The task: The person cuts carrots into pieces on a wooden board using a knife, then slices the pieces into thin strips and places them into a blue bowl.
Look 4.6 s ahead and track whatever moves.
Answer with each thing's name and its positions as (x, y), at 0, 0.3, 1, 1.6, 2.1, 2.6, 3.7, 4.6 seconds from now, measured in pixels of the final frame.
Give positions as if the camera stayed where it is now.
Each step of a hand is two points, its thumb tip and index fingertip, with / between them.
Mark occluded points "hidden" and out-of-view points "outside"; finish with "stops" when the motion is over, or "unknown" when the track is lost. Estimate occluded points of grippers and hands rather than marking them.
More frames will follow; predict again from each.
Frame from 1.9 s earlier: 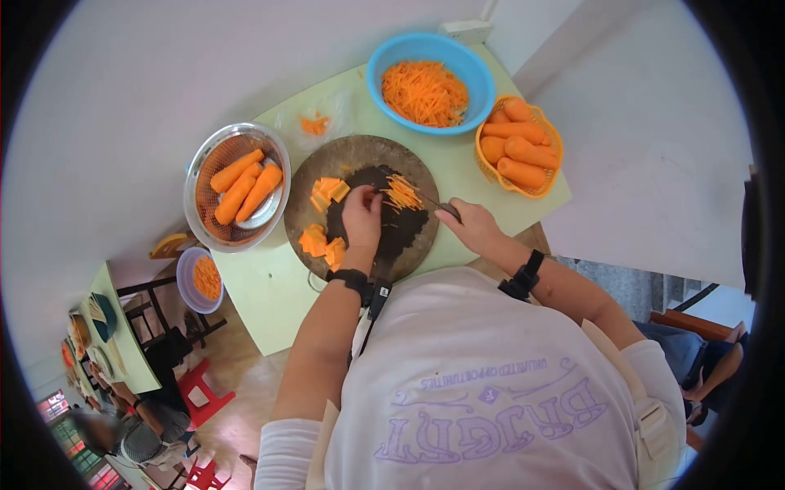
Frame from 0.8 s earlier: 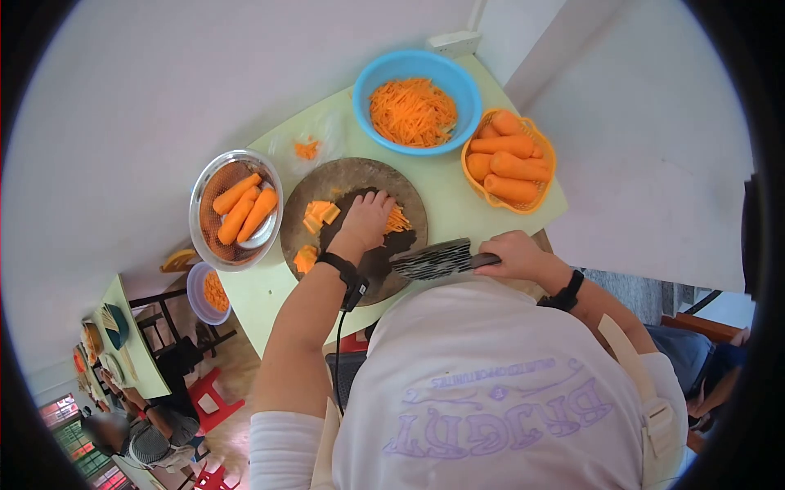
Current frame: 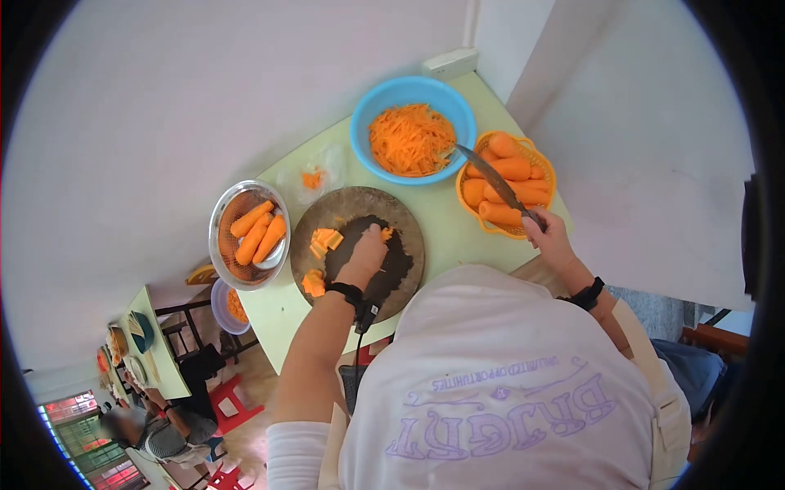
dark kitchen knife: (500, 186) (503, 183) (487, 182) (412, 262) (442, 226) (484, 194) (458, 214) (405, 239)
bunch of thin carrot strips: (385, 234) (385, 190) hidden hidden hidden hidden hidden hidden
stack of carrot slices: (318, 249) (318, 249) (318, 249) (318, 249) (318, 249) (318, 249) (319, 249) (375, 245)
left hand: (379, 243)/(376, 236) (389, 176)/(391, 181) (311, 231)/(312, 228) (327, 242)/(315, 232) (381, 256)/(380, 253) (385, 195)/(377, 181) (313, 250)/(306, 246) (379, 251)/(365, 238)
right hand: (521, 221)/(522, 223) (525, 218)/(525, 223) (512, 217)/(514, 218) (432, 269)/(444, 263) (468, 245)/(477, 256) (507, 219)/(505, 231) (485, 243)/(485, 253) (425, 252)/(444, 256)

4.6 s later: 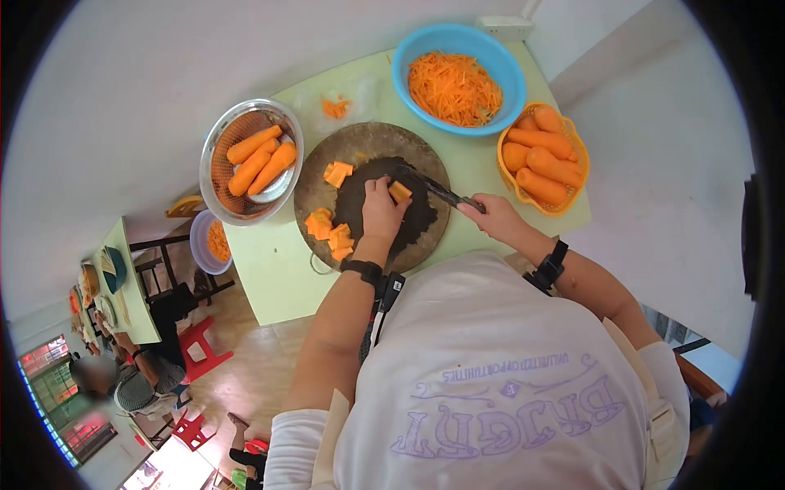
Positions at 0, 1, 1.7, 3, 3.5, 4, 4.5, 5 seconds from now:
dark kitchen knife: (438, 190) (420, 196) (416, 194) (413, 198) (414, 197) (415, 194) (409, 193) (409, 198)
right hand: (461, 208)/(475, 216) (438, 215)/(444, 211) (432, 215)/(445, 217) (425, 216)/(442, 217) (429, 218)/(443, 220) (432, 216)/(444, 218) (426, 218)/(440, 219) (426, 218)/(436, 215)

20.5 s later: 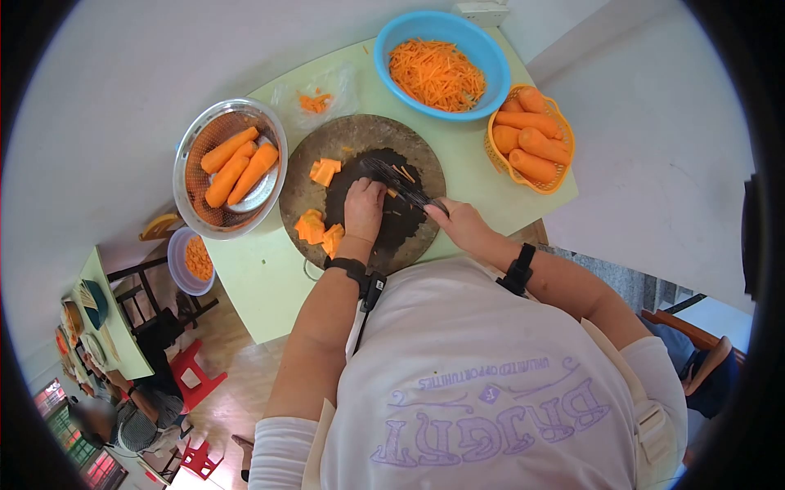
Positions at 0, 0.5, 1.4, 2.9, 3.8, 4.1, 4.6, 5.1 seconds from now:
dark kitchen knife: (404, 187) (404, 193) (404, 193) (419, 204) (429, 183) (426, 179) stops
stack of carrot slices: (391, 192) (391, 191) (392, 190) (403, 174) (408, 165) hidden hidden hidden
left hand: (383, 191)/(381, 189) (382, 192)/(380, 190) (383, 192)/(380, 191) (407, 202)/(405, 192) (324, 182)/(311, 166) (322, 183)/(313, 171) (313, 183)/(306, 175) (317, 178)/(305, 172)
right hand: (426, 209)/(436, 213) (424, 214)/(434, 213) (428, 215)/(435, 215) (439, 226)/(446, 203) (448, 204)/(454, 199) (450, 202)/(458, 204) stops

